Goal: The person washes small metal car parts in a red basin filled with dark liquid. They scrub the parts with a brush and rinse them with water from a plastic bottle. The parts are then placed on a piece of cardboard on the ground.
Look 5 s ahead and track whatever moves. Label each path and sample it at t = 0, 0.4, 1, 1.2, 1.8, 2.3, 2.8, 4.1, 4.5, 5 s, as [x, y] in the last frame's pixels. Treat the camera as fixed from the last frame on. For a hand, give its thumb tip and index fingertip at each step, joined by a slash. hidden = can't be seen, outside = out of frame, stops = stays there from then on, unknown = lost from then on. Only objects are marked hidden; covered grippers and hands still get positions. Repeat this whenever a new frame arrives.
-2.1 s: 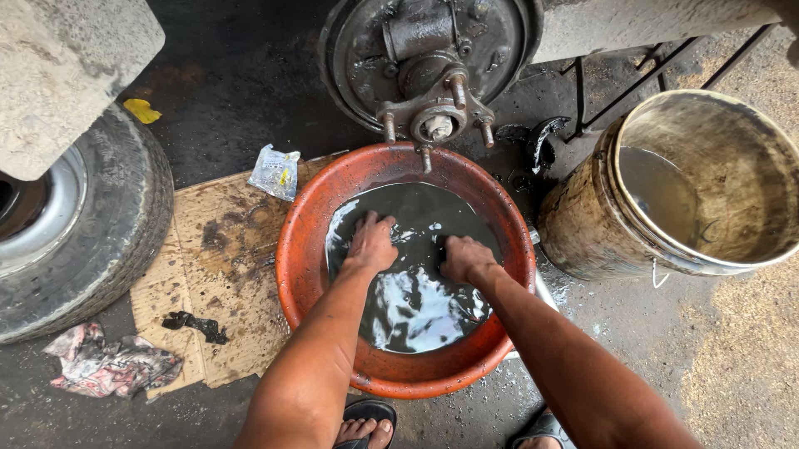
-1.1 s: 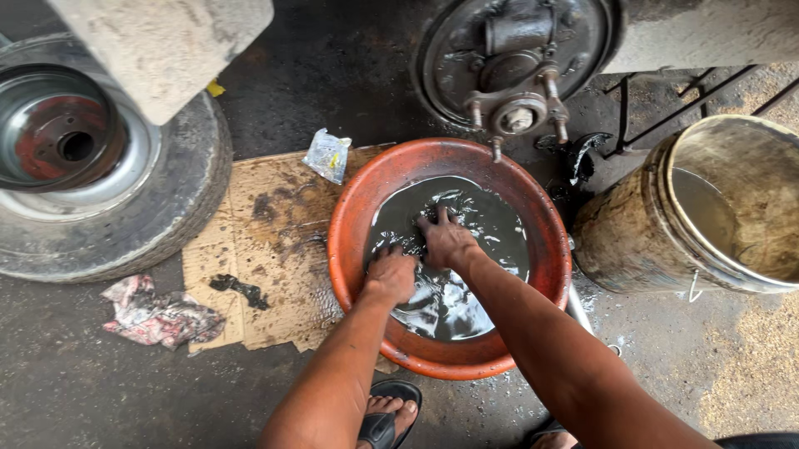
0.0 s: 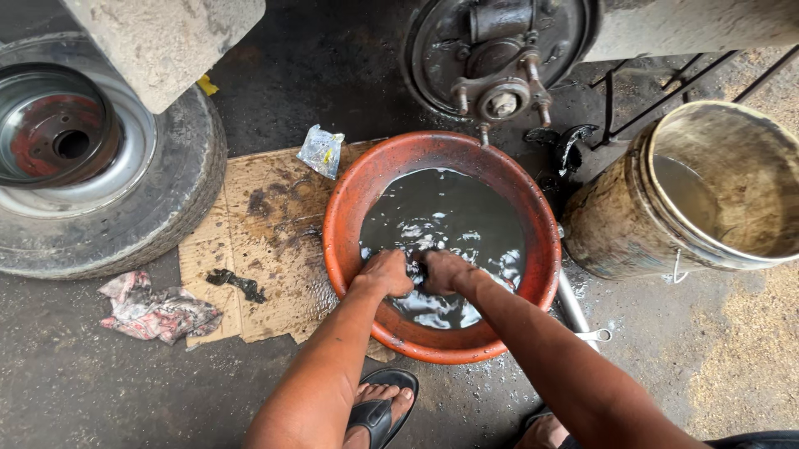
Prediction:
handful of small metal parts: hidden hidden hidden [425, 244] [441, 243] [392, 249] hidden hidden hidden hidden
left hand: [401, 286]/[399, 274] [410, 289]/[407, 263] [405, 296]/[410, 285] [420, 253]/[424, 243] [428, 245]/[435, 240] [402, 248]/[402, 247] [408, 261]/[403, 260] [416, 268]/[426, 241] [414, 264]/[422, 259] [419, 260]/[426, 252]
right hand: [424, 283]/[414, 259] [428, 292]/[427, 274] [436, 256]/[438, 266] [439, 249]/[434, 242] [456, 242]/[451, 238] [465, 256]/[458, 257] [441, 304]/[435, 296] [439, 253]/[439, 251] [475, 245]/[476, 244] [463, 258]/[473, 247]

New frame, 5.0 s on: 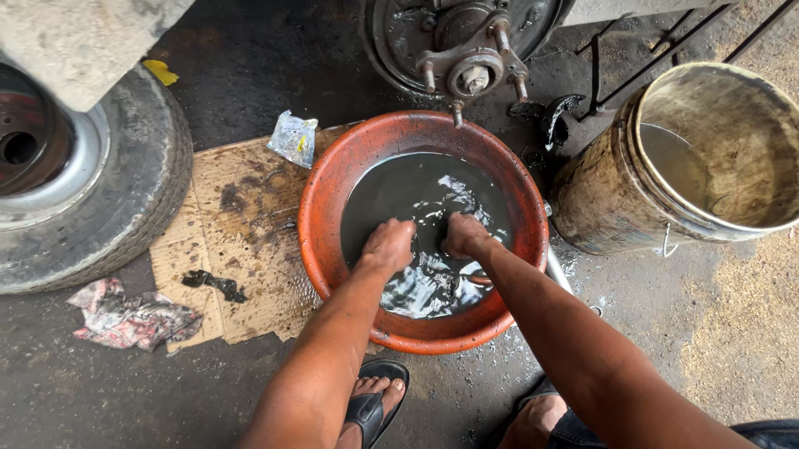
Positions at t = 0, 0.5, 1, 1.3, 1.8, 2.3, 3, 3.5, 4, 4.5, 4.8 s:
handful of small metal parts: hidden [406, 242] hidden hidden hidden hidden [386, 249] [363, 243] hidden hidden hidden
left hand: [400, 248]/[407, 239] [392, 220]/[405, 240] [383, 247]/[385, 249] [389, 283]/[392, 252] [407, 291]/[404, 277] [406, 287]/[411, 283] [391, 230]/[405, 229] [374, 216]/[379, 217] stops
right hand: [447, 241]/[456, 229] [419, 228]/[408, 225] [442, 240]/[434, 224] [435, 260]/[430, 253] [431, 267]/[428, 260] [433, 261]/[436, 260] [447, 242]/[444, 237] [423, 206]/[418, 197] [426, 213]/[414, 199] [398, 243]/[398, 235] [391, 281]/[392, 266]

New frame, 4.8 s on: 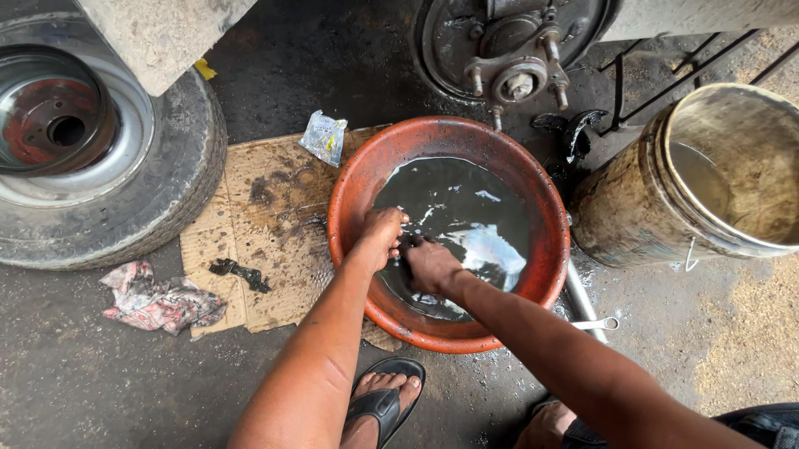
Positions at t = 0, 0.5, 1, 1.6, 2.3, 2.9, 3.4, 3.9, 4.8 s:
left hand: [403, 217]/[405, 220] [391, 221]/[396, 222] [391, 221]/[396, 222] [395, 228]/[400, 230] [401, 229]/[400, 232] [415, 236]/[411, 237] [431, 280]/[438, 278] [427, 277]/[423, 255] [432, 301]/[419, 294]
right hand: [416, 279]/[416, 266] [408, 282]/[392, 272] [401, 304]/[394, 293] [447, 244]/[430, 241] [490, 243]/[482, 235] [472, 268]/[467, 245] [470, 289]/[456, 271] [459, 281]/[449, 259] [469, 301]/[456, 292]

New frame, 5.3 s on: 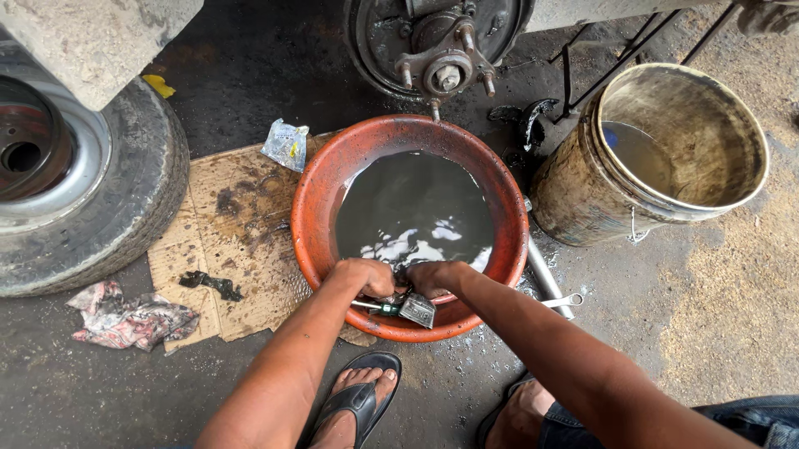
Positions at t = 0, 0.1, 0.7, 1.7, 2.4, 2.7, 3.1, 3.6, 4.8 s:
left hand: [388, 292]/[376, 291] [386, 292]/[375, 291] [381, 288]/[374, 285] [372, 293]/[372, 285] [371, 293]/[372, 287] [375, 299]/[376, 292] [361, 284]/[360, 281] [365, 263]/[366, 262] [374, 255]/[374, 257]
right hand: [427, 291]/[412, 288] [418, 283]/[410, 280] [463, 248]/[468, 254] [434, 241]/[436, 249] [394, 250]/[381, 219] [368, 265]/[359, 242] [382, 284]/[375, 262] [410, 262]/[410, 260] [390, 304]/[376, 298]

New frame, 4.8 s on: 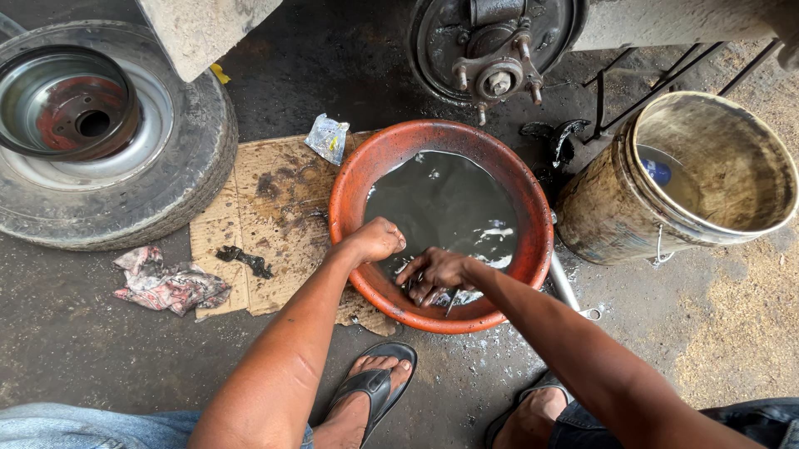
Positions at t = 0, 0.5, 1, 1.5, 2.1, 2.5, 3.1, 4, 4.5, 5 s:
handful of small metal parts: hidden [392, 245] [393, 232] [331, 210] [264, 247] [269, 247] [275, 240] stops
left hand: [404, 244]/[403, 246] [409, 226]/[409, 232] [399, 206]/[403, 214] [334, 177]/[341, 190] [261, 229]/[266, 231] [260, 240]/[264, 239] [300, 293]/[285, 293] [296, 250]/[292, 239] [349, 205]/[342, 207] [333, 207]/[329, 225]
right hand: [416, 291]/[402, 285] [456, 215]/[436, 212] [451, 217]/[444, 214] [356, 198]/[351, 192] [286, 228]/[297, 231] [298, 236]/[286, 238] [333, 267]/[328, 241] [444, 252]/[447, 245] [448, 247]/[456, 240] [457, 268]/[448, 240]

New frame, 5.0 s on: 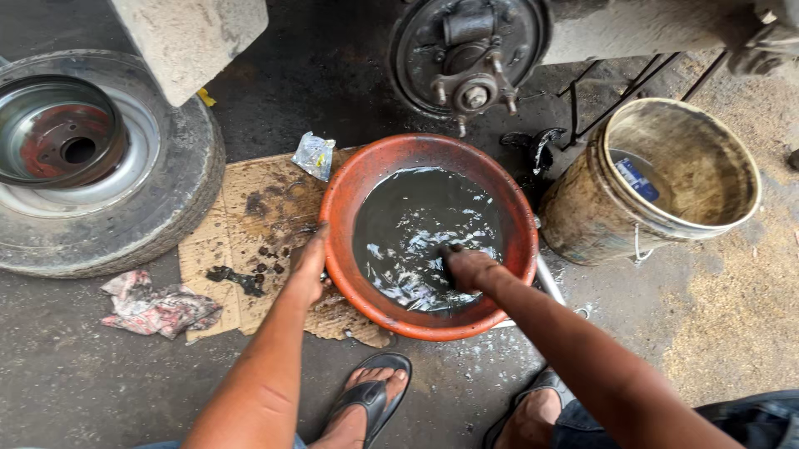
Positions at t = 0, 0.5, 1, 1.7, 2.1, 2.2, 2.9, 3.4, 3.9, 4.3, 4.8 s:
red plastic basin: [429, 237] [444, 229] [463, 196] [465, 187] [467, 179] [468, 178] [479, 177] [478, 175] [487, 177] [491, 182] [499, 186]
left hand: [329, 222]/[326, 240] [341, 182]/[352, 188] [364, 134]/[358, 148] [375, 116]/[366, 134] [380, 95]/[373, 113] [381, 92]/[374, 110] [390, 84]/[387, 96] [393, 85]/[393, 93] [399, 83]/[402, 98] [396, 81]/[408, 101] [396, 84]/[406, 108]
right hand: [453, 277]/[444, 250] [463, 271]/[439, 248] [471, 250]/[452, 241] [477, 250]/[457, 232] [483, 242]/[465, 226] [484, 240]/[466, 226] [488, 231]/[472, 218] [491, 230]/[476, 219] [494, 231]/[479, 220] [497, 230]/[484, 222] [495, 237]/[482, 230]

